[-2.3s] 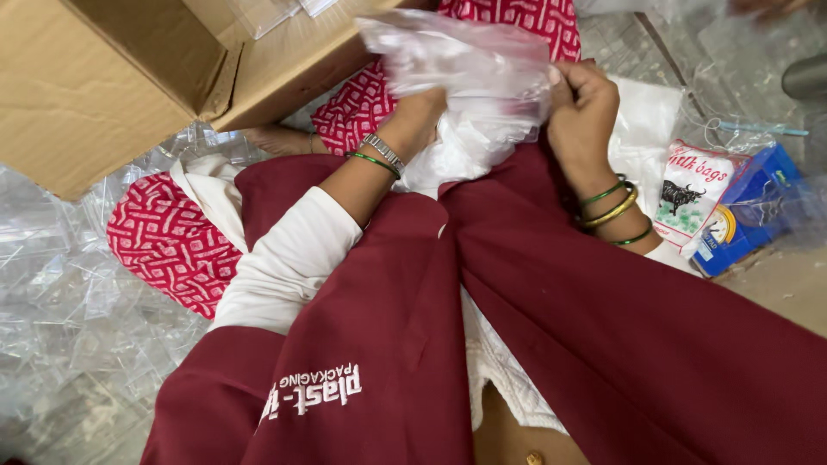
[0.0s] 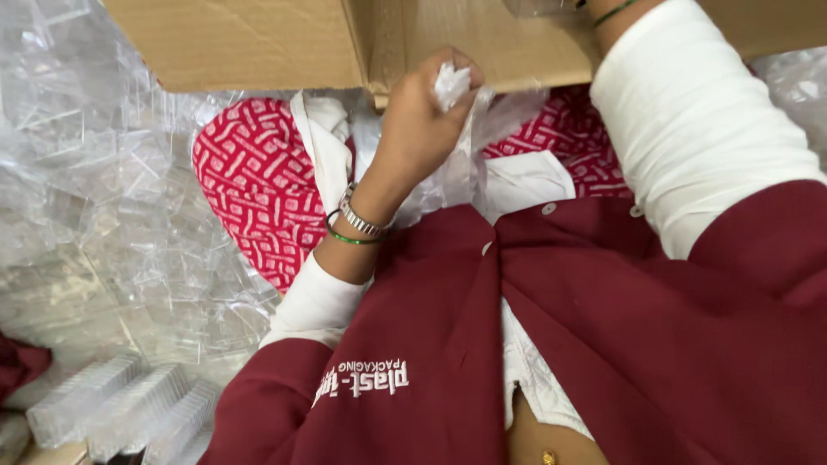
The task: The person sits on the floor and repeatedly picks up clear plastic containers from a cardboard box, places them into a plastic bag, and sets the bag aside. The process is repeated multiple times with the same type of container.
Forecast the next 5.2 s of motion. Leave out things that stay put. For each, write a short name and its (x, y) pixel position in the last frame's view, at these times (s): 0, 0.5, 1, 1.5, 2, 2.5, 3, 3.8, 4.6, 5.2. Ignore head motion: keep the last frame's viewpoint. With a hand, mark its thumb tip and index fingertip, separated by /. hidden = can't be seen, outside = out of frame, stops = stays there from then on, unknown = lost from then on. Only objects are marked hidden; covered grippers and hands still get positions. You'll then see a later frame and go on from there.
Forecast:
bunch of clear plastic bags: (446, 149) (480, 154) (545, 204) (560, 238) (529, 210) (552, 237) (556, 220) (589, 246) (585, 242) (581, 236)
clear plastic container: hidden outside (649, 120) (638, 172) (570, 155) (625, 187) (660, 181) (708, 210) (709, 209) (690, 206)
left hand: (470, 90)/(470, 78) (500, 88)/(493, 88) (606, 173)/(610, 45) (607, 219)/(647, 139) (565, 152)/(576, 126) (605, 180)/(631, 178) (640, 174)/(639, 151) (700, 205)/(709, 173) (694, 204)/(698, 169) (680, 197)/(689, 172)

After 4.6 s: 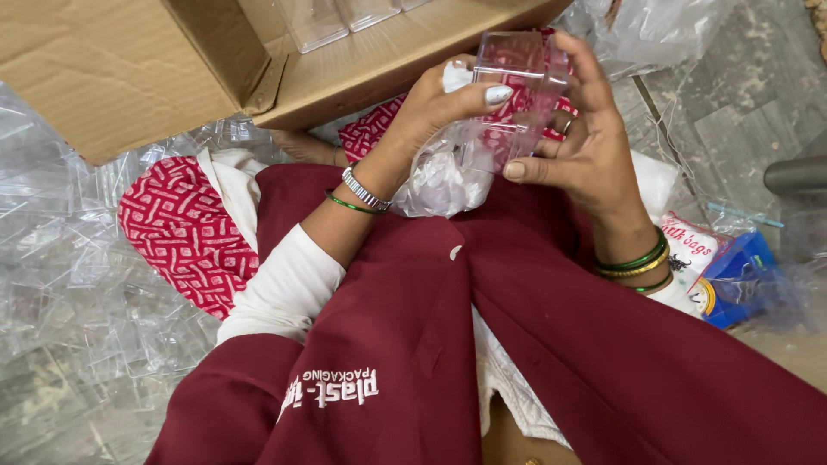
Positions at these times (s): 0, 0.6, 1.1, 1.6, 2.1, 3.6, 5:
bunch of clear plastic bags: (443, 168) (444, 168) (429, 105) (450, 117) (462, 154) (492, 127) (366, 112)
clear plastic container: (514, 98) (508, 106) (534, 103) hidden hidden hidden hidden
left hand: (493, 93)/(503, 77) (489, 97)/(504, 86) (457, 6)/outside (446, 61)/(433, 33) (416, 82)/(424, 103) (456, 99)/(472, 108) outside
right hand: (511, 171)/(565, 44) (502, 180)/(546, 50) (514, 119)/(553, 48) (570, 54)/(581, 43) (528, 121)/(515, 131) (562, 137)/(556, 116) (378, 155)/(374, 127)

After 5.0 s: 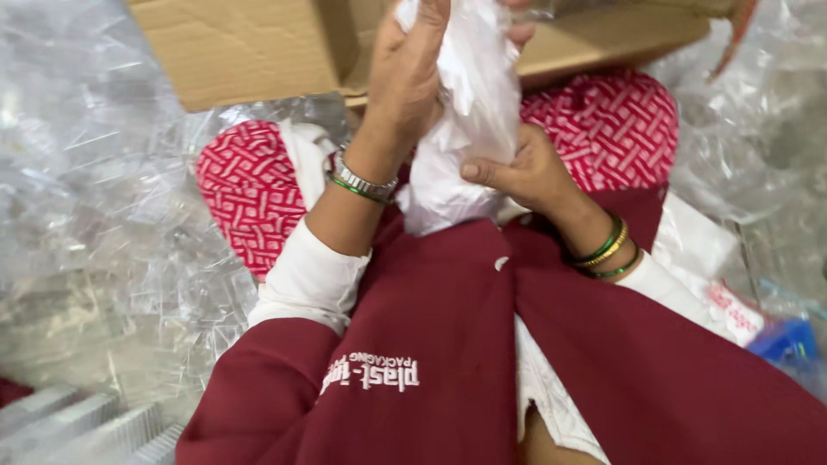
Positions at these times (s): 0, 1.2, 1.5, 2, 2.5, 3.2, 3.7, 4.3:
bunch of clear plastic bags: (465, 123) (441, 106) (442, 73) (425, 68) (433, 86) (501, 140) (492, 124) (474, 125)
single clear plastic bag: hidden hidden hidden hidden outside (624, 164) (775, 96) (767, 98)
left hand: outside/(488, 2) (438, 20)/(431, 6) outside outside/(380, 11) outside (566, 61)/(551, 52) (526, 73)/(523, 50) (491, 84)/(484, 64)
right hand: (461, 165)/(460, 138) (499, 4)/(489, 28) outside outside outside (678, 137)/(641, 102) (741, 97)/(764, 93) (531, 52)/(540, 45)

